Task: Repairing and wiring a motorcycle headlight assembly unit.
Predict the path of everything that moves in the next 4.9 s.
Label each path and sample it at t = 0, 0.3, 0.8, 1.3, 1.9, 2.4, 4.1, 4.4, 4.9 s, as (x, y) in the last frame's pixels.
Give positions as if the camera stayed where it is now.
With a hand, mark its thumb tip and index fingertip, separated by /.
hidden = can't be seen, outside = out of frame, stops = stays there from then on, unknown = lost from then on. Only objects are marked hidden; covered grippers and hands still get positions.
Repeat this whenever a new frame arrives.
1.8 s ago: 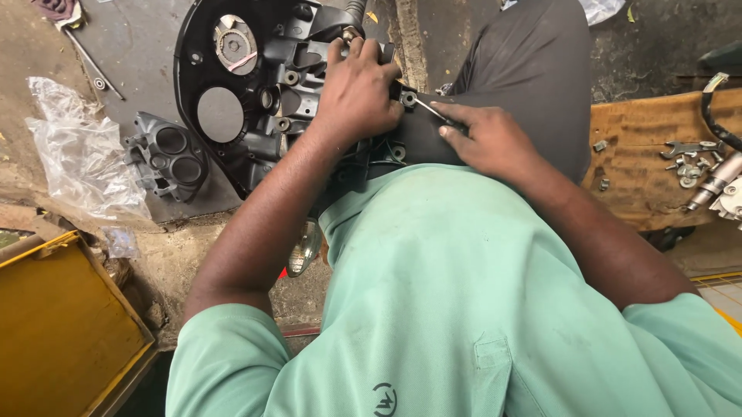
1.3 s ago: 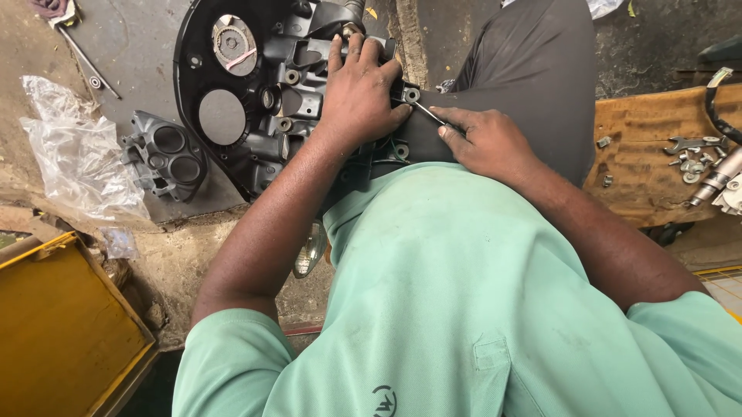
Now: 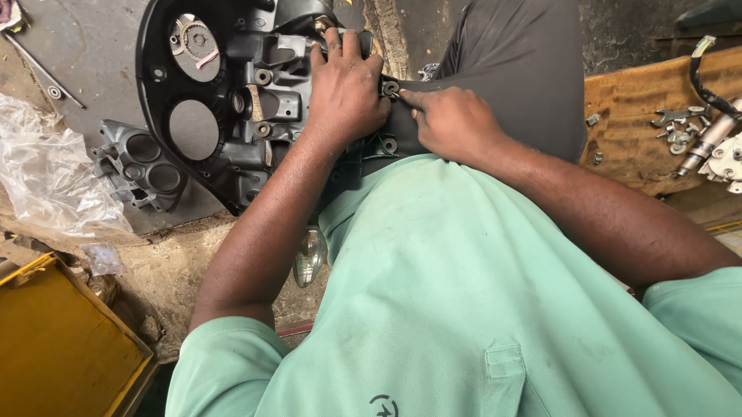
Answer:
black motorcycle headlight housing: (257, 98) (257, 99) (262, 99) (258, 98) (262, 100) (259, 102) (265, 102) (273, 117) (277, 123)
green-handled screwdriver: (413, 105) (406, 103) (410, 100) (413, 98) (422, 100) (413, 100) (376, 2) (415, 66) (407, 82)
round rubber grommet: (391, 88) (391, 88) (391, 88) (391, 88) (391, 88) (391, 88) (391, 88) (380, 80) (367, 75)
left hand: (376, 97)/(369, 70) (377, 95)/(368, 71) (381, 87)/(371, 64) (380, 89)/(370, 57) (387, 87)/(367, 61) (380, 83)/(367, 65) (377, 80)/(366, 55) (374, 73)/(360, 62) (367, 71)/(353, 60)
right hand: (417, 112)/(403, 95) (415, 112)/(399, 93) (408, 106)/(409, 107) (426, 108)/(427, 102) (421, 109)/(417, 96) (412, 105)/(409, 94) (411, 7)/(417, 21) (402, 86)/(392, 77) (382, 70)/(380, 73)

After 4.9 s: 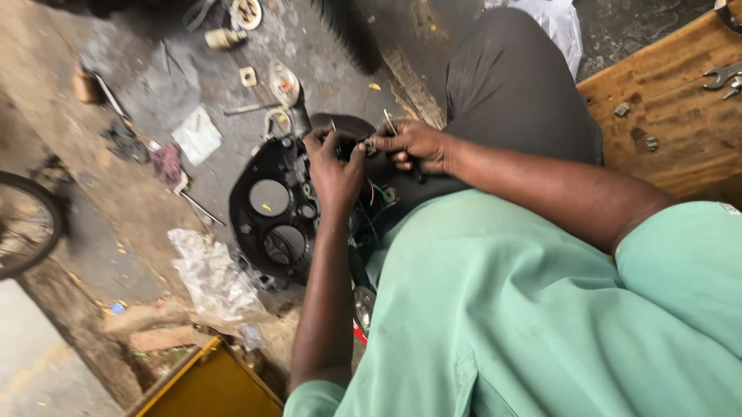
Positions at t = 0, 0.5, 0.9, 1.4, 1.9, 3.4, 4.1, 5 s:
black motorcycle headlight housing: (304, 206) (303, 199) (302, 195) (294, 201) (297, 204) (290, 218) (297, 219) (296, 217)
green-handled screwdriver: (400, 141) (385, 151) (385, 146) (380, 148) (380, 157) (373, 161) (376, 159) (367, 153)
round rubber grommet: (369, 146) (359, 152) hidden hidden hidden (341, 173) (345, 176) hidden
left hand: (360, 147)/(349, 142) (353, 152)/(342, 147) (356, 145)/(345, 146) (362, 148)/(351, 149) (343, 159)/(338, 157) (330, 156)/(331, 167) (332, 160)/(336, 170) (342, 160)/(345, 170)
right hand: (376, 140)/(376, 142) (364, 150)/(353, 146) (363, 149)/(354, 152) (363, 150)/(359, 154) (353, 165)/(348, 162) (349, 168)/(343, 169) (353, 174)/(350, 171) (359, 152)/(353, 157)

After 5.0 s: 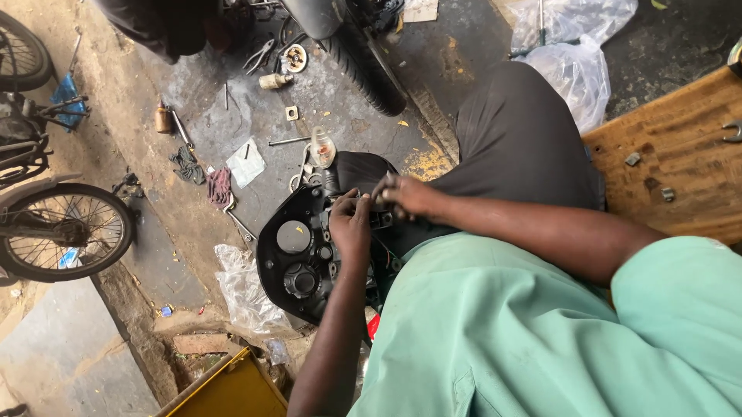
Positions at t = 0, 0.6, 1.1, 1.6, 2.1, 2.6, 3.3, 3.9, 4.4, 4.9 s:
black motorcycle headlight housing: (321, 246) (347, 252) (339, 228) (329, 233) (329, 233) (329, 238) (333, 235) stops
green-handled screwdriver: (392, 191) outside (719, 175) (439, 227) (440, 235) (427, 236) stops
left hand: (367, 196)/(369, 205) (366, 190)/(367, 191) (373, 152)/(372, 149) (409, 202)/(385, 173) (404, 199)/(390, 190) (393, 191)/(352, 184) (395, 189)/(372, 190) (392, 190)/(379, 196) stops
right hand: (384, 190)/(378, 194) outside (624, 154)/(619, 116) (447, 240)/(434, 222) (442, 248)/(432, 230) (437, 245)/(421, 232) stops

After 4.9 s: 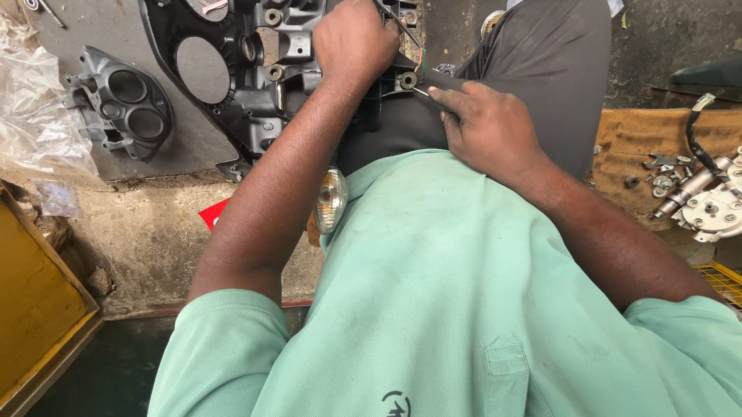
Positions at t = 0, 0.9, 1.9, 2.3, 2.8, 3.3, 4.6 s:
black motorcycle headlight housing: (269, 52) (271, 53) (271, 48) (274, 45) (280, 44) (284, 48) (276, 81)
green-handled screwdriver: (437, 102) (427, 93) (420, 84) hidden hidden hidden (431, 88)
left hand: (390, 24)/(366, 26) (397, 20)/(372, 22) (395, 17)/(373, 23) (390, 17)/(365, 6) (405, 19)/(379, 18) (407, 19)/(369, 10) (368, 16)/(347, 25)
right hand: (446, 113)/(434, 93) (441, 105)/(427, 85) (437, 106)/(417, 74) (433, 105)/(434, 102) (433, 67)/(438, 62) (462, 32)/(464, 24) (419, 76)/(412, 70)

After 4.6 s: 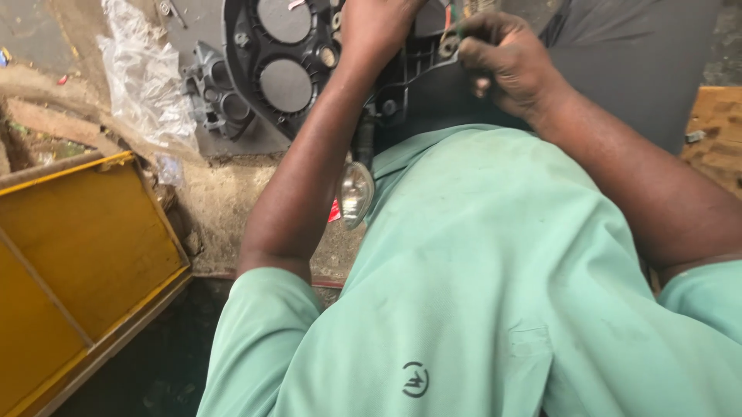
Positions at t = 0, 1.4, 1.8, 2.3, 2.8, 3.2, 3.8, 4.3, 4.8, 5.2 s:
black motorcycle headlight housing: (330, 58) (345, 52) (344, 48) (347, 53) (346, 48) (348, 52) (346, 55) (346, 52) (345, 53) (341, 54)
green-handled screwdriver: (478, 58) (499, 47) (493, 48) (485, 52) (495, 47) (482, 57) (488, 59) (480, 56) (481, 55) (476, 61)
round rubber grommet: (449, 45) (451, 48) (448, 65) (447, 60) (448, 56) (445, 77) (451, 65) (454, 72) (454, 64) (451, 73)
left hand: outside/(405, 2) outside outside outside outside (436, 11)/(406, 4) (431, 1)/(406, 4) (436, 9)/(406, 2) (427, 3)/(403, 4) (432, 12)/(407, 4)
right hand: (465, 45)/(460, 40) (464, 65)/(453, 44) (456, 74)/(450, 62) (455, 66)/(448, 54) (457, 69)/(443, 53) (449, 81)/(446, 71) (452, 72)/(447, 62) (453, 80)/(448, 64) (449, 74)/(440, 60) (442, 82)/(440, 68)

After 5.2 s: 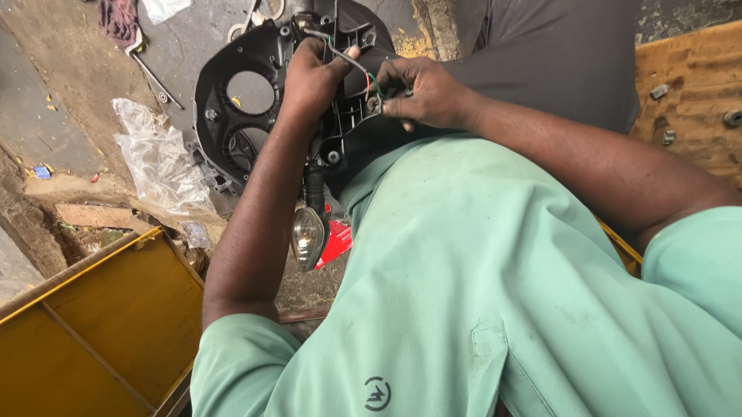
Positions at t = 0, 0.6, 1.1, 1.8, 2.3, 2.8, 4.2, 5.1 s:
black motorcycle headlight housing: (288, 110) (290, 103) (282, 101) (294, 99) (305, 93) (307, 92) (304, 81) (310, 84)
green-handled screwdriver: (406, 81) (404, 77) (572, 76) outside (598, 48) (395, 18) (333, 90) (334, 95)
round rubber grommet: (374, 103) (387, 110) (562, 104) outside outside (727, 112) (727, 112) hidden
left hand: (356, 51)/(339, 48) (368, 59)/(338, 49) (347, 38)/(324, 38) (380, 77)/(343, 65) (406, 83)/(366, 62) (408, 95)/(386, 80) (265, 103)/(258, 68) (275, 104)/(259, 60)
right hand: (381, 108)/(376, 97) (396, 115)/(389, 101) (431, 122)/(418, 116) outside (729, 29)/outside (373, 48)/(387, 25) (340, 101)/(334, 85) (337, 96)/(336, 87)

